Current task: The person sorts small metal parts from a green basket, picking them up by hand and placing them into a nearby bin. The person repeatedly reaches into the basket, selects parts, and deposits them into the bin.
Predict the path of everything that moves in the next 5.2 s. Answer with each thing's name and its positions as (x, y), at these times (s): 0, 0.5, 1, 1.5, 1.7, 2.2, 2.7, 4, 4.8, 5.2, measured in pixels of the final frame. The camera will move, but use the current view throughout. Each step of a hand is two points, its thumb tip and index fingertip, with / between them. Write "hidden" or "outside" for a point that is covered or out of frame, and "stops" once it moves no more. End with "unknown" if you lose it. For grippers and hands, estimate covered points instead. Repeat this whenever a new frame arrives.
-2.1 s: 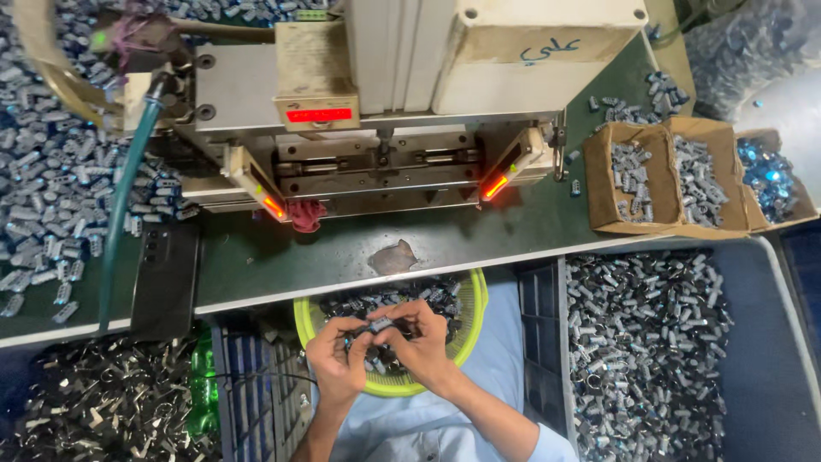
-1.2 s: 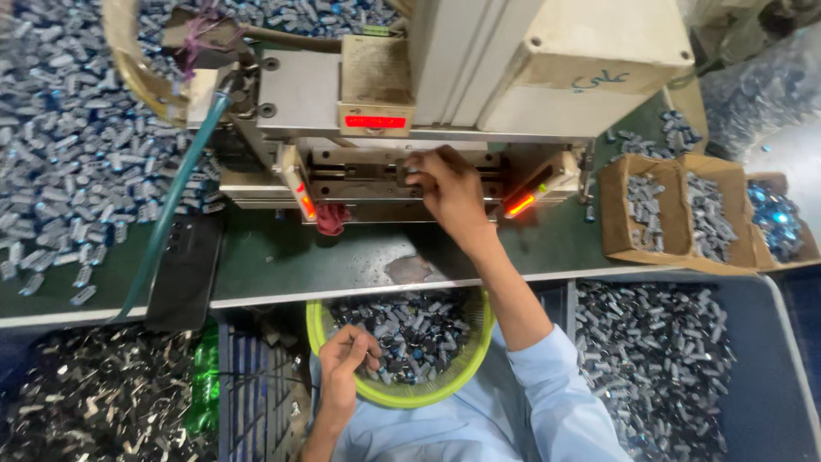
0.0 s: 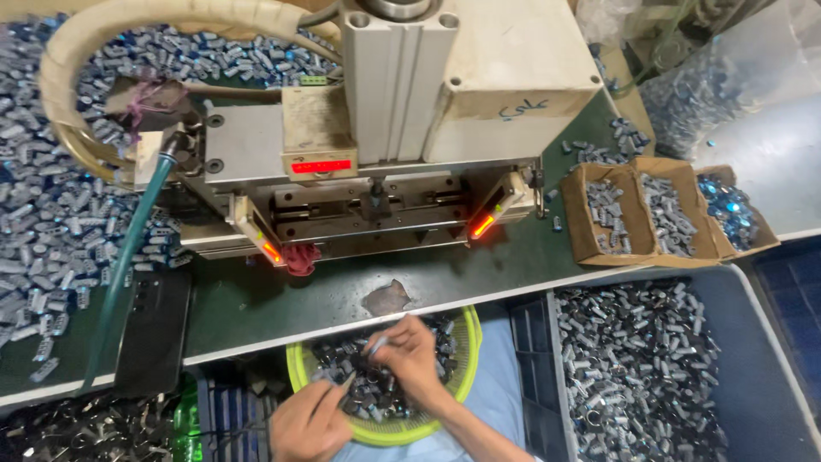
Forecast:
small grey-blue metal part: (377, 346) (376, 205) (376, 204) hidden hidden hidden hidden hidden hidden hidden
small grey-blue metal part: hidden hidden hidden (386, 366) (382, 374) (399, 326) (376, 207) hidden hidden hidden
small grey-blue metal part: hidden hidden hidden hidden hidden hidden hidden (364, 387) (379, 356) (374, 349)
left hand: (334, 406)/(335, 404) (393, 422)/(384, 390) (371, 400)/(370, 390) (378, 378)/(370, 363) (368, 383)/(365, 371) (359, 377)/(361, 370) (357, 384)/(343, 379) (358, 375)/(358, 363) (374, 362)/(368, 351) (362, 363)/(357, 355)
right hand: (374, 349)/(388, 336) (390, 205)/(385, 198) (397, 329)/(389, 329) (395, 364)/(388, 354) (394, 369)/(388, 365) (414, 322)/(415, 326) (393, 206)/(375, 197) (373, 393)/(362, 372) (372, 356)/(370, 341) (359, 351)/(376, 335)

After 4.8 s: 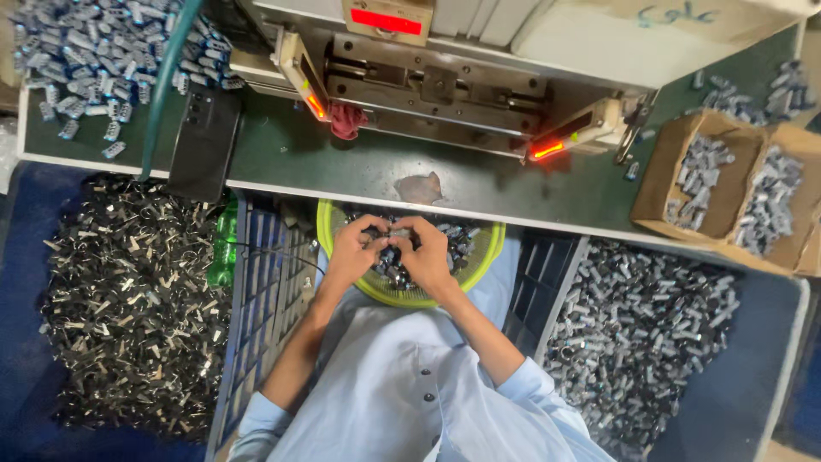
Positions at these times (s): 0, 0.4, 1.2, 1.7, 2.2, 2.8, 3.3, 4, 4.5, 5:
small grey-blue metal part: (399, 234) (396, 226) (410, 159) (425, 88) hidden hidden hidden hidden hidden hidden
small grey-blue metal part: hidden hidden hidden hidden (402, 262) (409, 243) (450, 98) (440, 87) hidden hidden
left hand: (393, 237)/(391, 226) (381, 235)/(379, 227) (382, 223)/(383, 212) (403, 247)/(399, 236) (393, 263)/(388, 247) (398, 255)/(398, 242) (373, 253)/(377, 249) (406, 271)/(401, 252) (395, 267)/(380, 251) (390, 255)/(394, 247)
right hand: (393, 232)/(395, 219) (382, 224)/(402, 215) (464, 109)/(466, 85) (420, 79)/(431, 48) (391, 261)/(391, 245) (409, 248)/(416, 236) (464, 97)/(466, 93) (459, 128)/(442, 110) (419, 260)/(421, 246) (417, 252)/(431, 245)

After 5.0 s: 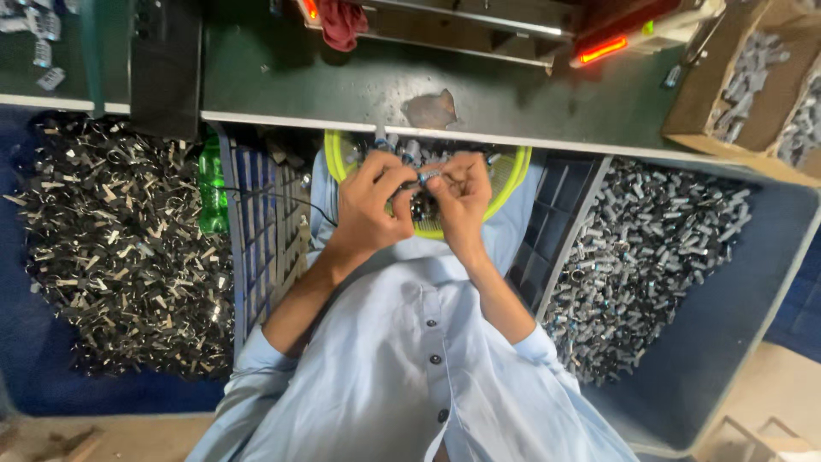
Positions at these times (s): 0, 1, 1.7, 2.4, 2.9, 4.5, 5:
small grey-blue metal part: hidden hidden (414, 164) (473, 103) hidden hidden hidden
left hand: (405, 187)/(410, 177) (394, 207)/(391, 190) (408, 169)/(401, 151) (384, 176)/(390, 166) (398, 196)/(400, 174) (364, 181)/(371, 187) (384, 170)/(383, 169)
right hand: (430, 181)/(445, 173) (486, 19)/outside (422, 170)/(421, 159) (473, 101)/(493, 99) unknown

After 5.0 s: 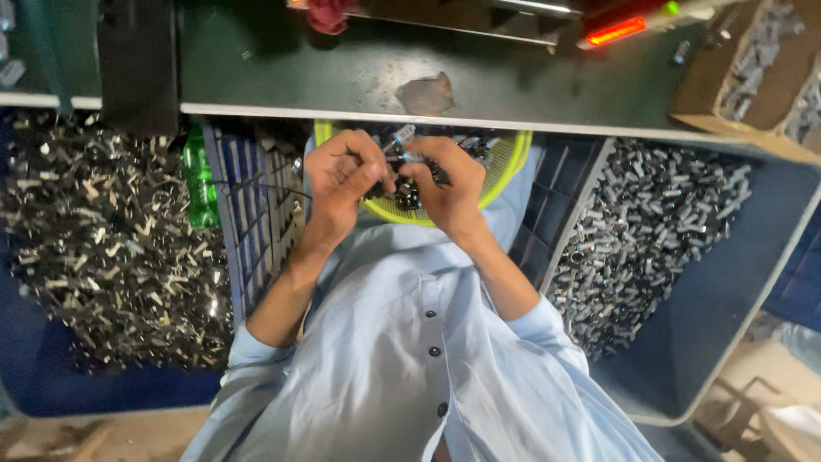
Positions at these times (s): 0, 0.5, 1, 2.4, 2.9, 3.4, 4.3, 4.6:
left hand: (380, 163)/(379, 161) (394, 160)/(388, 156) (373, 163)/(378, 176) (278, 162)/(269, 150) (333, 175)/(323, 155) (382, 180)/(377, 151) (405, 153)/(402, 149) (396, 160)/(393, 159)
right hand: (413, 164)/(418, 144) (424, 149)/(431, 136) outside (404, 121)/(426, 105) outside unknown

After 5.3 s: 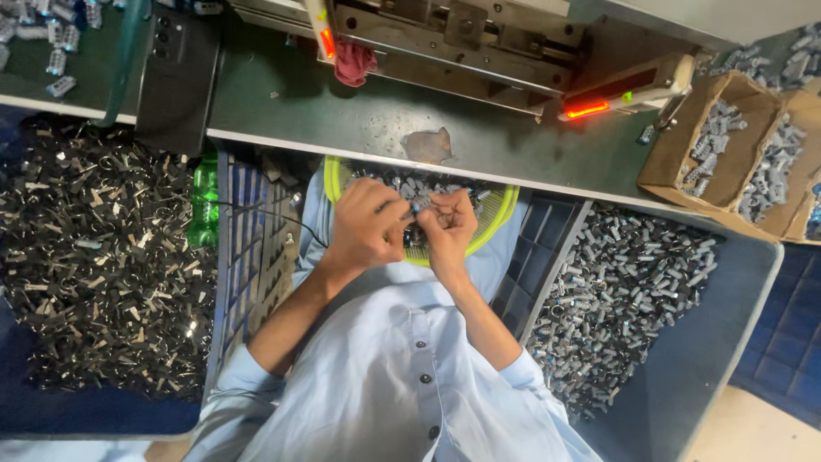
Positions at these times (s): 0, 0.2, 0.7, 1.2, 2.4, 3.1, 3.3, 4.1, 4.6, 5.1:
small grey-blue metal part: (421, 205) (434, 195) (477, 15) hidden hidden hidden hidden hidden hidden hidden
small grey-blue metal part: hidden hidden hidden hidden (418, 194) (488, 5) (480, 13) hidden hidden hidden
left hand: (402, 216)/(401, 211) (393, 234)/(400, 221) (390, 209)/(390, 208) (406, 206)/(402, 216) (363, 218)/(360, 215) outside outside outside (359, 220)/(353, 211) (397, 196)/(394, 182)
right hand: (417, 204)/(433, 195) (429, 189)/(451, 187) (487, 26)/(482, 11) (496, 77)/(478, 42) (413, 194)/(434, 191) (500, 3)/outside (502, 12)/(501, 5) unknown

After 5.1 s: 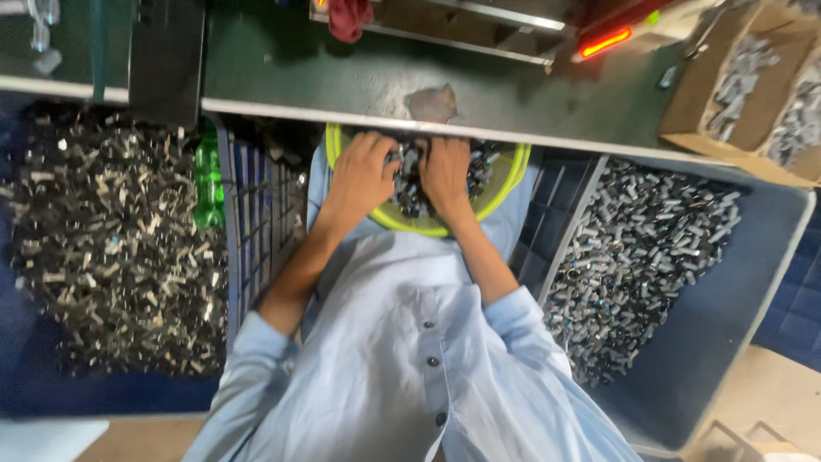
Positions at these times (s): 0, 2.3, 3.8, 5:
left hand: (402, 161)/(398, 146) (436, 141)/(431, 134) (404, 174)/(411, 191) (406, 189)/(406, 175)

